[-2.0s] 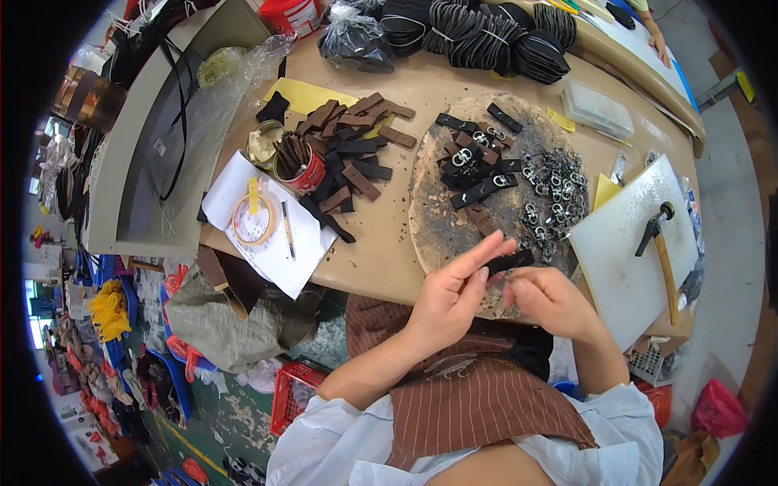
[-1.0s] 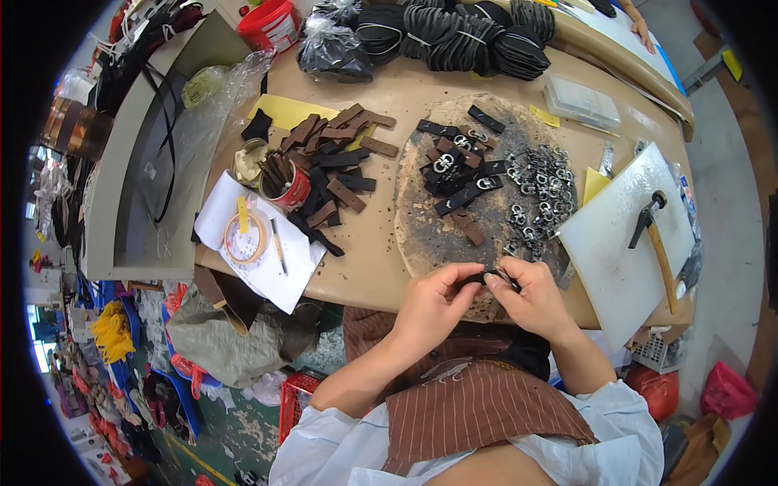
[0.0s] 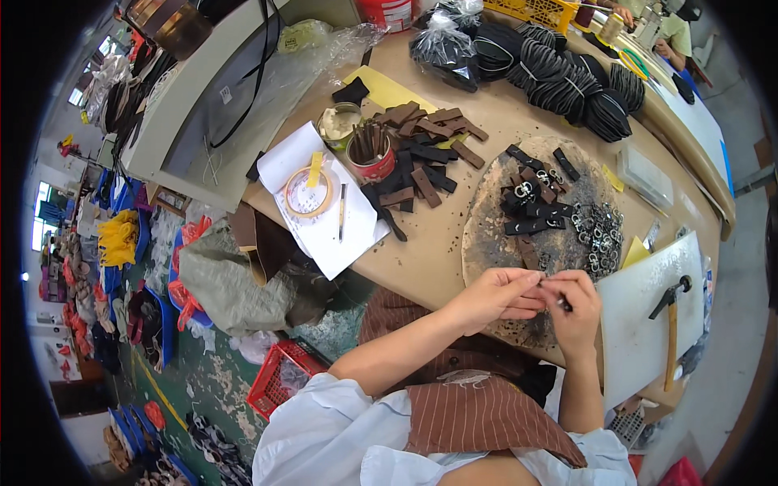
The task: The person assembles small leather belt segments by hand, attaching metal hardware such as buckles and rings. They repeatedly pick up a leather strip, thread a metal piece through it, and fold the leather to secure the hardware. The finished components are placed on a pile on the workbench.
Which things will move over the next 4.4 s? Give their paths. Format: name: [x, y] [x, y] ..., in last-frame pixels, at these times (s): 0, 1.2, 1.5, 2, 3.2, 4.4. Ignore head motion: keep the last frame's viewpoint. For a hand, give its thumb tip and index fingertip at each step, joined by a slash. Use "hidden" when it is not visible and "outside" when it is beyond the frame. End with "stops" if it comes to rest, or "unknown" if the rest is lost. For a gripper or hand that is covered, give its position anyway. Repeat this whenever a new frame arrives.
black thread snips: [564, 301] [555, 319] [555, 313] [548, 324] [556, 281] [579, 332]
black leather strip: hidden hidden hidden hidden [470, 237] [540, 294]
metal ring buckle: [541, 283] [524, 298] [515, 320] [520, 317] [540, 267] [543, 320]
left hand: [534, 278]/[544, 278] [519, 303]/[524, 273] [507, 322]/[505, 261] [499, 292]/[485, 240] [458, 232]/[467, 231] [525, 304]/[530, 266]
right hand: [548, 290]/[550, 282] [526, 316]/[532, 299] [523, 331]/[519, 307] [527, 314]/[531, 314] [545, 277]/[551, 264] [547, 327]/[556, 320]

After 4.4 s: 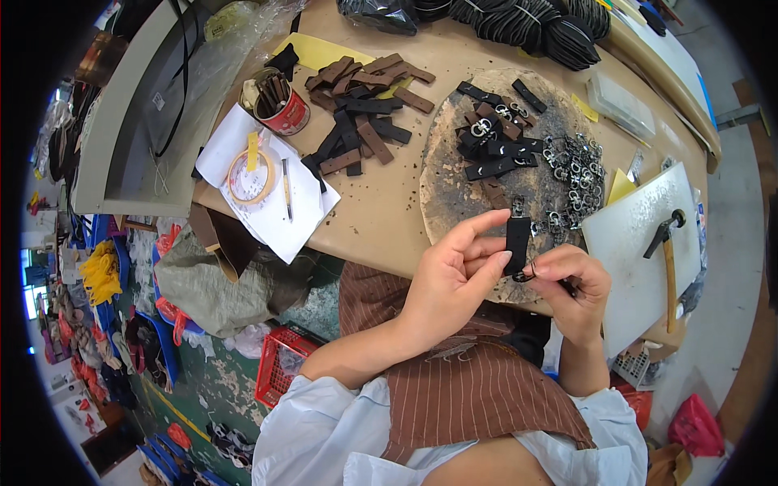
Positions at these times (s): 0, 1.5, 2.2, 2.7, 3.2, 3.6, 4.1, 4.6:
black thread snips: [569, 286] [562, 278] [562, 265] [556, 252] [564, 259] [568, 272] [565, 315] [626, 283]
black leather strip: [517, 245] [519, 265] [528, 279] [505, 251] [517, 257] [513, 276] [510, 283] [501, 237]
metal ring buckle: [524, 276] [521, 277] [513, 263] [507, 254] [513, 260] [517, 280] hidden hidden
left hand: [500, 259]/[500, 214] [505, 269]/[515, 253] [510, 288]/[521, 264] [501, 260]/[501, 232] [506, 269]/[509, 250] [508, 288]/[513, 273] [492, 268]/[513, 254] [475, 251]/[490, 221]
right hand: [530, 282]/[540, 274] [524, 284]/[530, 270] [524, 279]/[527, 239] [529, 260]/[526, 244] [524, 271]/[529, 251] [522, 287]/[533, 271] [532, 302]/[530, 294] [613, 282]/[589, 254]

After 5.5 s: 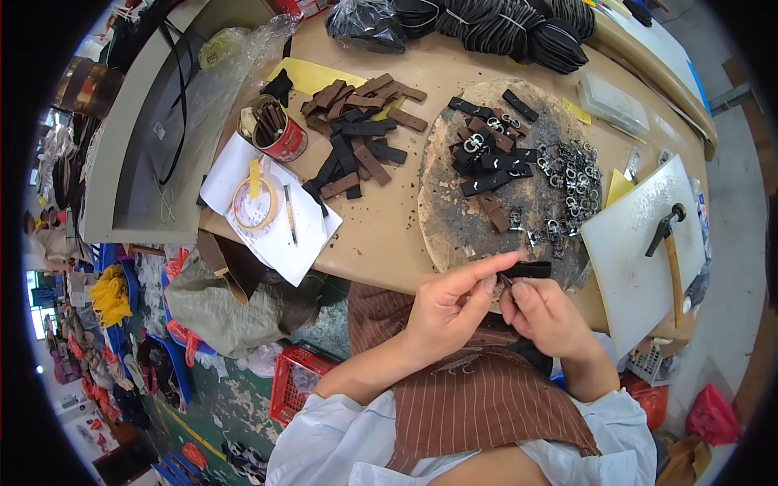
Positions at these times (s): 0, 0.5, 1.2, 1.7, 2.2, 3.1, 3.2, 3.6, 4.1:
black thread snips: [509, 286] [536, 266] [545, 297] [542, 256] [538, 281] [558, 277] [560, 277] [568, 309] [564, 283]
black leather strip: [525, 270] [503, 250] [528, 274] [514, 263] [502, 277] [463, 186] stops
metal ring buckle: hidden hidden hidden hidden hidden [524, 260] [521, 273] [533, 285] [508, 268]
left hand: [487, 284]/[507, 252] [477, 265]/[488, 229] [489, 284]/[510, 257] [486, 277]/[501, 245] [492, 284]/[499, 261] [512, 261]/[522, 249] [515, 267]/[523, 257] [530, 282]/[525, 263] [502, 288]/[504, 231]
right hand: [505, 302]/[506, 302] [521, 276]/[535, 266] [545, 293]/[539, 321] [522, 269]/[515, 271] [516, 275]/[525, 287] [527, 265]/[525, 251] [528, 283]/[529, 264] [538, 291]/[545, 291] [520, 286]/[522, 269]

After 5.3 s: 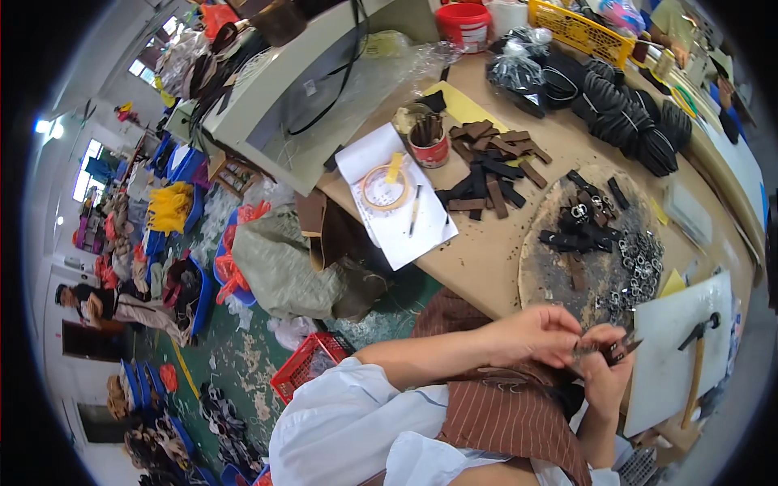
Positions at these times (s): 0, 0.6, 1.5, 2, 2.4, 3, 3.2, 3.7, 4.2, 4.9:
black thread snips: [619, 350] [621, 353] [605, 341] [595, 319] [597, 318] [598, 313] [600, 317] [601, 319] [599, 352] [576, 334]
metal ring buckle: [576, 355] [580, 354] [566, 330] [561, 324] [558, 321] [560, 315] [561, 318] [561, 318] hidden hidden
brown leather strip: hidden [557, 264] [566, 320] [565, 326] [562, 316] [558, 313] [560, 316] [562, 314] [555, 319] [565, 299]
left hand: [569, 337]/[576, 323] [554, 261]/[562, 248] [557, 321]/[570, 309] [550, 336]/[569, 304] [550, 329]/[554, 317] [549, 326]/[551, 309] [551, 328]/[554, 311] [550, 324]/[555, 312] [543, 315]/[561, 309] [546, 302]/[561, 288]
right hand: [586, 355]/[598, 335] [582, 359]/[596, 343] [563, 338]/[575, 327] [562, 325]/[570, 303] [565, 327]/[569, 309] [576, 316]/[576, 305] [573, 321]/[575, 309] [571, 326]/[574, 316] [577, 334]/[571, 328] [574, 333]/[573, 328]

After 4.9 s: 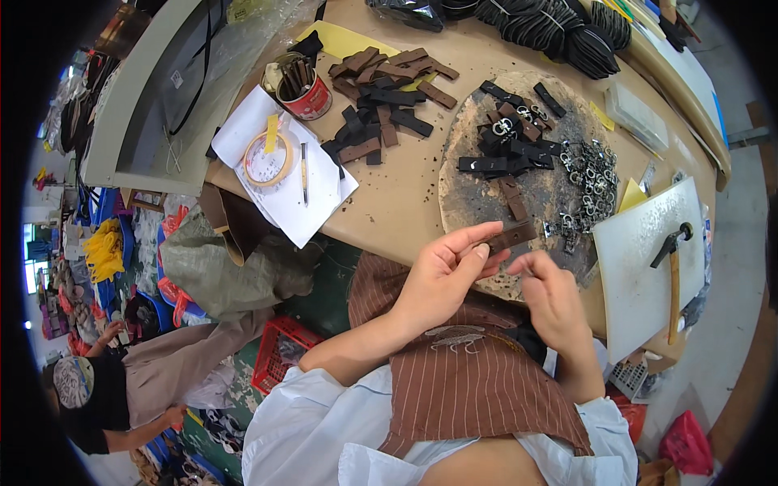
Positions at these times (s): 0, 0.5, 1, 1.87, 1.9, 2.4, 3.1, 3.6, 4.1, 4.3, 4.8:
black thread snips: [530, 279] [508, 266] [532, 255] hidden hidden hidden hidden [584, 245] [559, 284] [550, 287] [537, 313]
brown leather strip: [507, 238] [520, 249] [502, 233] [522, 231] [518, 233] [516, 246] hidden hidden hidden hidden hidden
metal ring buckle: hidden hidden hidden hidden hidden hidden hidden [550, 241] [521, 257] [514, 274] [501, 287]
left hand: [484, 248]/[500, 225] [491, 263]/[509, 239] [481, 242]/[492, 218] [499, 251]/[510, 227] [495, 253]/[507, 229] [493, 250]/[505, 237] [484, 164]/[481, 148] [520, 261]/[522, 240] [512, 254]/[522, 240] [504, 274]/[513, 254] [495, 287]/[500, 273]
right hand: [527, 280]/[525, 270] [505, 278]/[511, 285] [518, 261]/[531, 259] [536, 233]/[530, 236] [532, 235]/[527, 239] [516, 251]/[513, 245] [557, 245]/[557, 226] [575, 235]/[578, 226] [525, 275]/[532, 262] [516, 289]/[522, 266] [509, 300]/[511, 281]

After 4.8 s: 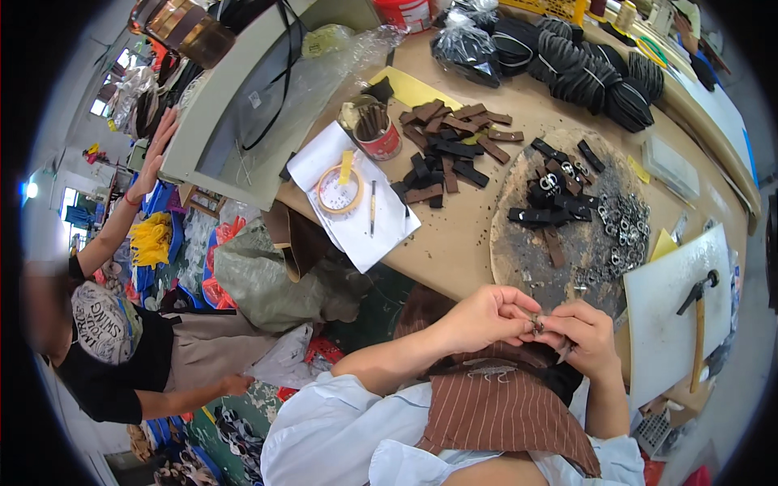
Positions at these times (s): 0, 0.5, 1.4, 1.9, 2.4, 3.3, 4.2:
black thread snips: [565, 350] [560, 324] [598, 302] [576, 285] [590, 302] [583, 317] [581, 306]
metal ring buckle: [536, 324] [538, 291] [574, 295] [556, 287] [557, 296] [550, 310] [548, 302]
brown leather strip: [424, 193] [424, 193] [468, 211] [495, 223] [549, 273] [547, 301] [545, 299]
left hand: [531, 324]/[537, 313] [529, 294]/[538, 281] [445, 213]/[451, 199] [486, 219]/[485, 214] [539, 274]/[543, 256] [541, 299]/[546, 295] [542, 310]/[543, 299]
right hand: [542, 337]/[546, 319] [536, 312]/[548, 298] [577, 305]/[581, 308] [562, 290]/[562, 273] [557, 303]/[567, 293] [549, 317]/[557, 306] [565, 300]/[558, 291]

